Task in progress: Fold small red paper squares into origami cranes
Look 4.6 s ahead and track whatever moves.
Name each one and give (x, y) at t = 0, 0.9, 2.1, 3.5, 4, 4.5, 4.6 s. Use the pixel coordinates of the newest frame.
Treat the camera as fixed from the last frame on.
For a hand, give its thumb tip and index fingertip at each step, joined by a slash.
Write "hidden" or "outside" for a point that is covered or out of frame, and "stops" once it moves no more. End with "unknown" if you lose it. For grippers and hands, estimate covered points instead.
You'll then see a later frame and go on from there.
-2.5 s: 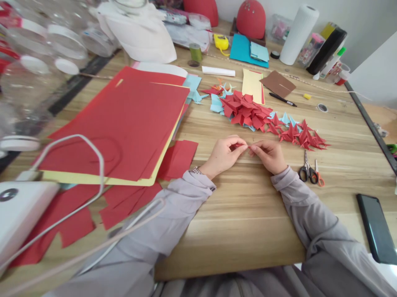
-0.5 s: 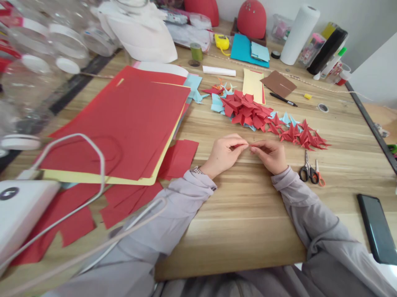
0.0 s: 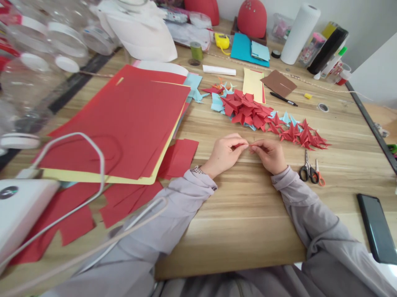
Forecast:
left hand: (248, 145)/(250, 148) (249, 146)/(250, 147) (251, 147)/(252, 148) (250, 141)/(246, 139) (252, 146)/(249, 141) (253, 147)/(249, 145) (253, 147)/(249, 146)

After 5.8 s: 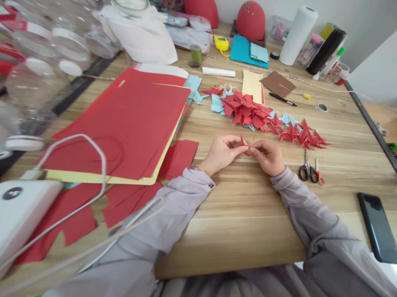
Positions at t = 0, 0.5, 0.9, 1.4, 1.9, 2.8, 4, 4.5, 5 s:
left hand: (253, 148)/(248, 147) (253, 148)/(248, 146) (251, 146)/(246, 144) (253, 146)/(246, 145) (253, 145)/(246, 145) (252, 141)/(243, 150) (250, 143)/(241, 138) stops
right hand: (249, 149)/(249, 152) (252, 147)/(251, 153) (260, 140)/(255, 148) (256, 142)/(256, 150) (245, 152)/(245, 153) (243, 153)/(245, 154) (251, 144)/(249, 150) (263, 137)/(260, 140) (255, 144)/(254, 140)

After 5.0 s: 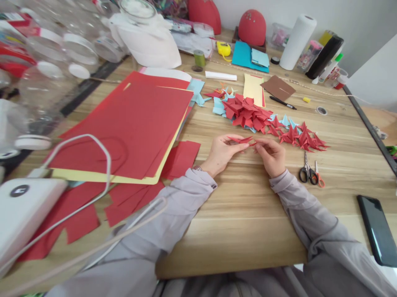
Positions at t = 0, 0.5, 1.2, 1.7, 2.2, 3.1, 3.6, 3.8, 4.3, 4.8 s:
right hand: (255, 145)/(254, 142) (252, 146)/(254, 145) (252, 147)/(252, 143) (250, 149)/(251, 149) (250, 149)/(252, 150) (252, 145)/(253, 143) (250, 147)/(251, 144) (250, 147)/(250, 143) (250, 147)/(252, 143) (250, 147)/(250, 145)

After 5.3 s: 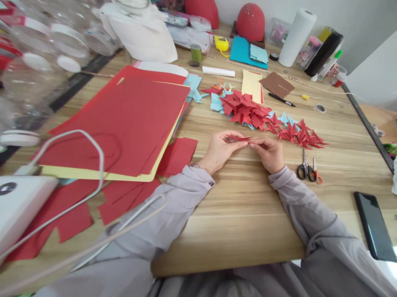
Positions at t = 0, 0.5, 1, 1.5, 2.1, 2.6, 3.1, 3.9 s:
partly folded red paper crane: (244, 139) (245, 139) (245, 138) (245, 141) (246, 141) (241, 136) (243, 142) (253, 141)
left hand: (250, 143)/(244, 138) (250, 143)/(242, 137) (249, 143)/(242, 136) (250, 145)/(245, 139) (250, 144)/(244, 139) (246, 139)/(240, 134) (241, 142)/(247, 142) (251, 148)/(250, 140)
right hand: (248, 144)/(249, 145) (248, 144)/(250, 142) (248, 145)/(251, 140) (255, 138)/(257, 137) (261, 133)/(259, 134) (255, 141)/(255, 137) (247, 139)/(245, 153) (253, 145)/(251, 152)

